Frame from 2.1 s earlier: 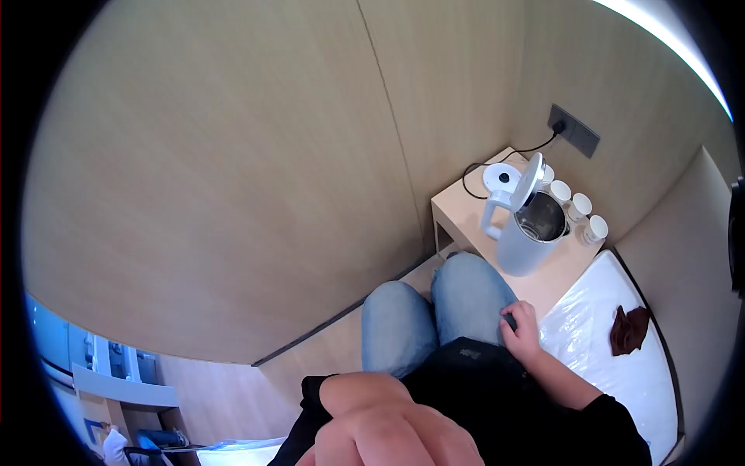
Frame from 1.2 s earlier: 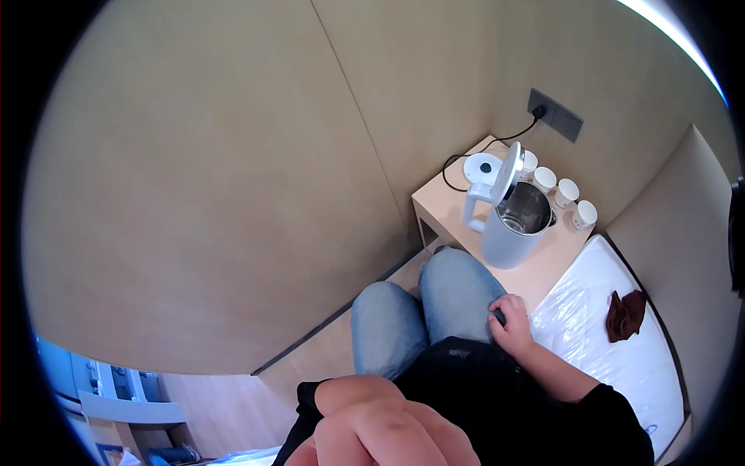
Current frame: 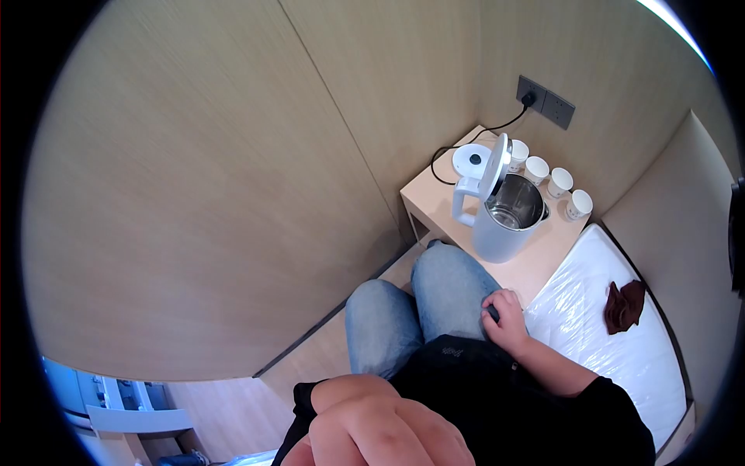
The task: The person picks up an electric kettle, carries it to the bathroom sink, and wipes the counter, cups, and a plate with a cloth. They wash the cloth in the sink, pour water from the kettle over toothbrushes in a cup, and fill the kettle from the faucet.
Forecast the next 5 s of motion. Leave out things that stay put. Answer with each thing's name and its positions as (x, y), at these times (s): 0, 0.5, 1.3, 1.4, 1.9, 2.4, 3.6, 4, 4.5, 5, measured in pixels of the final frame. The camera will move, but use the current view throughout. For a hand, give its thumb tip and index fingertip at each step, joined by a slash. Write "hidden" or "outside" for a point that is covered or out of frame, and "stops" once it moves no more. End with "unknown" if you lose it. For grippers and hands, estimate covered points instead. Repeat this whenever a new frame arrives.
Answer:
white electric kettle: (504, 219) (504, 219) (513, 208) (512, 211) (503, 215) (498, 217) (516, 214) stops
left hand: outside outside (532, 284)/(518, 261) (528, 293)/(516, 271) (431, 288)/(418, 277) (423, 281)/(412, 277) (416, 281)/(411, 277) (415, 280)/(415, 277) (448, 262)/(442, 240) (493, 220)/(486, 213)
right hand: (486, 313)/(489, 306) (487, 312)/(488, 306) (487, 312)/(489, 302) (486, 314)/(488, 302) (512, 224)/(531, 206) (490, 211)/(524, 194) (519, 229)/(539, 197) (474, 254)/(494, 223) (593, 274)/(612, 261) (606, 293)/(617, 290)

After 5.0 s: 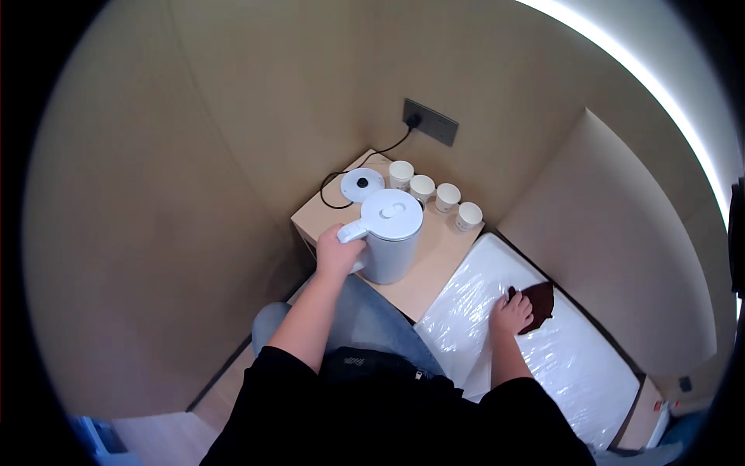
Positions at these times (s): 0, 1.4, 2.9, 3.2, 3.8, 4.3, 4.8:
right hand: (505, 299)/(519, 295) (62, 360)/(69, 359) unknown

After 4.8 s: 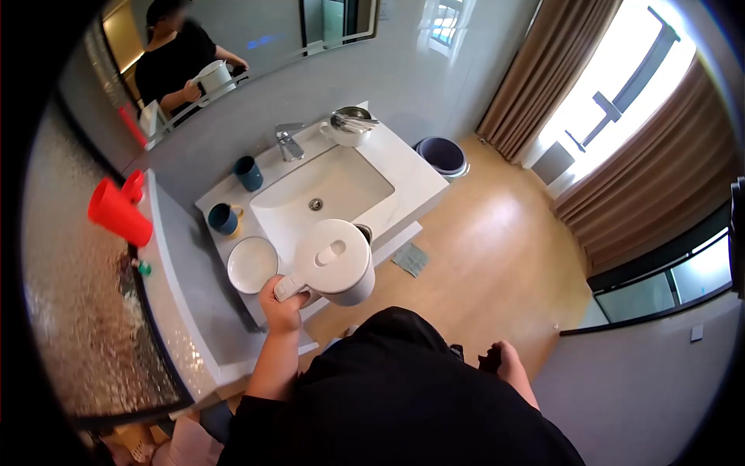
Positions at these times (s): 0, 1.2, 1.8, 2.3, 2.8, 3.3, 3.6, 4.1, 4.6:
white electric kettle: (334, 262) (343, 234) (343, 231) (339, 233) (341, 224) (326, 237) (320, 243) (317, 249) (328, 245)
dark brown cloth: (490, 361) (380, 200) (392, 162) (380, 144) (415, 167) (414, 145) (403, 157) (378, 138) (376, 131)
left hand: (303, 295)/(295, 286) (341, 261)/(331, 255) (340, 254)/(333, 249) (338, 260)/(323, 252) (342, 251)/(331, 243) (328, 268)/(310, 261) (321, 271)/(302, 267) (323, 275)/(301, 273) (337, 269)/(314, 269)
right hand: (494, 344)/(490, 347) (394, 212)/(375, 207) (400, 175)/(386, 169) (383, 158)/(371, 150) (424, 180)/(414, 174) (415, 138)/(413, 135) (397, 169)/(392, 151) (376, 144)/(371, 139) (374, 138)/(373, 135)

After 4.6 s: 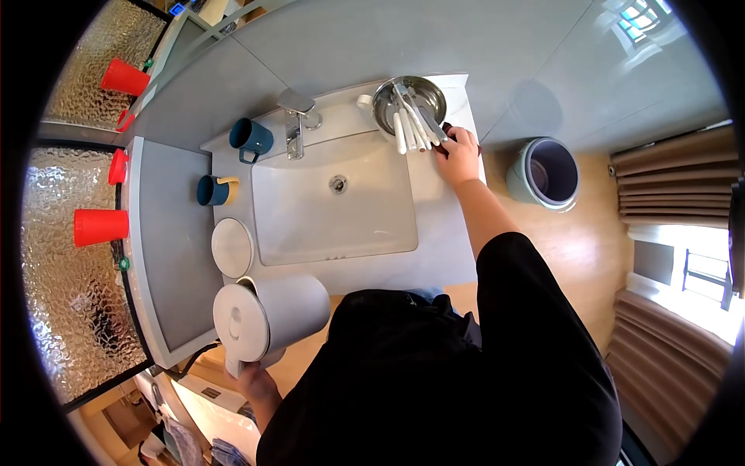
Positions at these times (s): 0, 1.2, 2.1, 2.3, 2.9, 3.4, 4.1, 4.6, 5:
white electric kettle: (268, 316) (258, 323) (268, 316) (311, 278) (472, 204) (474, 210) (453, 217) stops
dark brown cloth: (449, 140) (447, 91) (546, 256) (521, 350) (538, 346) (529, 318) (376, 304) (271, 278) (281, 267)
left hand: (249, 364)/(235, 348) (243, 376)/(235, 364) (247, 375)/(229, 346) (269, 337)/(257, 296) (424, 237)/(422, 223) (430, 244)/(427, 231) (353, 296)/(360, 259) (278, 296)/(275, 275) (304, 295)/(295, 271)
right hand: (440, 149)/(441, 143) (443, 96)/(447, 91) (553, 243)/(550, 248) (526, 337)/(525, 340) (550, 335)/(549, 336) (551, 300)/(536, 293) (377, 285)/(375, 270) (338, 290)/(344, 278) (341, 288)/(347, 273)

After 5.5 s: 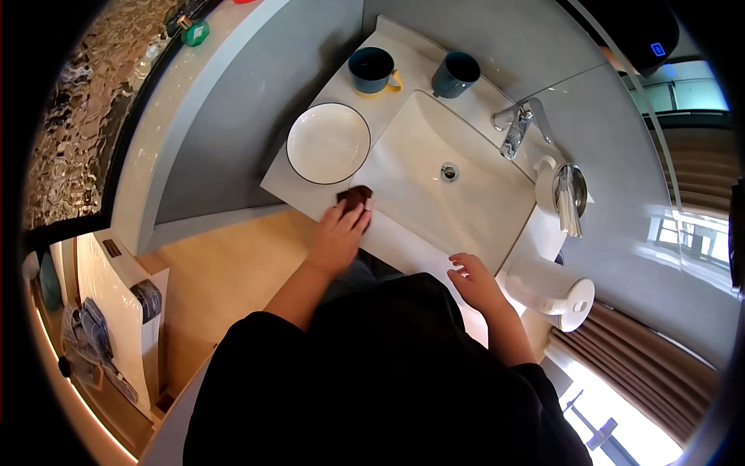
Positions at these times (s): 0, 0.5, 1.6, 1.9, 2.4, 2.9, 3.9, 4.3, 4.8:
dark brown cloth: (354, 199) (293, 184) (280, 166) (281, 166) (296, 178) (282, 196) (281, 177) (279, 188) (298, 176)
blue and yellow mug: (372, 72) (372, 72) (468, 60) (432, 153) (376, 151) (298, 120) (129, 88) stops
ribbed dark teal mug: (455, 75) (455, 75) (455, 75) (455, 75) (455, 75) (455, 75) (455, 75) (460, 73) (443, 165)
left hand: (356, 234)/(368, 214) (306, 210)/(309, 184) (301, 204)/(297, 173) (294, 203)/(298, 174) (273, 169)/(285, 158) (272, 167)/(287, 167) (267, 153)/(282, 151) (266, 164)/(278, 164) (285, 153)/(297, 151)
right hand: (451, 273)/(452, 260) (456, 269)/(456, 261) (456, 96)/(450, 106) (433, 186)/(433, 197) (387, 201)/(393, 213) (333, 159)/(333, 158) (373, 58)/(409, 52) (446, 85)/(446, 93) (458, 172)/(440, 195)

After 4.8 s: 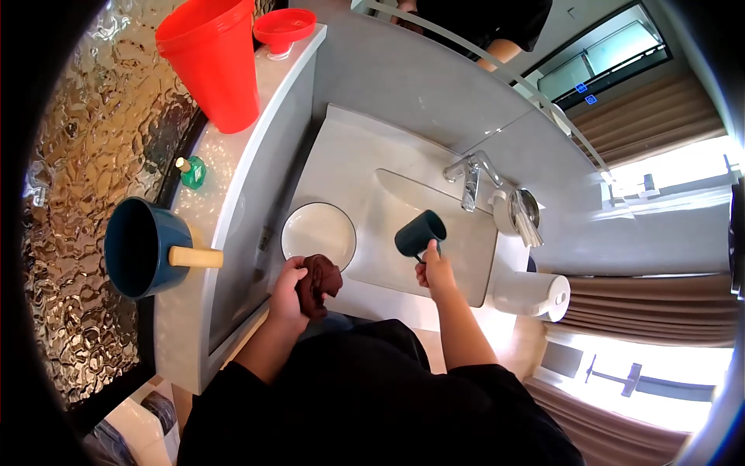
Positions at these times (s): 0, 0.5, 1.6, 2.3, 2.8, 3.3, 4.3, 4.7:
dark brown cloth: (318, 284) (406, 235) (400, 362) (263, 386) (275, 355) (382, 338) (426, 296) (383, 315)
ribbed dark teal mug: (420, 234) (430, 250) (432, 345) (141, 359) (150, 355) stops
white plate with dark rim: (319, 236) (319, 236) (319, 236) (319, 236) (319, 236) (319, 236) (321, 240) (321, 271)
left hand: (302, 268)/(309, 262) (402, 270)/(401, 228) (393, 378)/(387, 345) (248, 385)/(246, 368) (259, 327)/(284, 323) (368, 347)/(379, 340) (298, 263)/(292, 250) (296, 295)/(290, 274)
right hand: (434, 236)/(425, 259) (449, 259)/(450, 284) (451, 352)/(455, 345) (172, 390)/(194, 362) (259, 365)/(272, 330) (376, 337)/(377, 318) (435, 296)/(435, 283) (400, 310)/(377, 282)

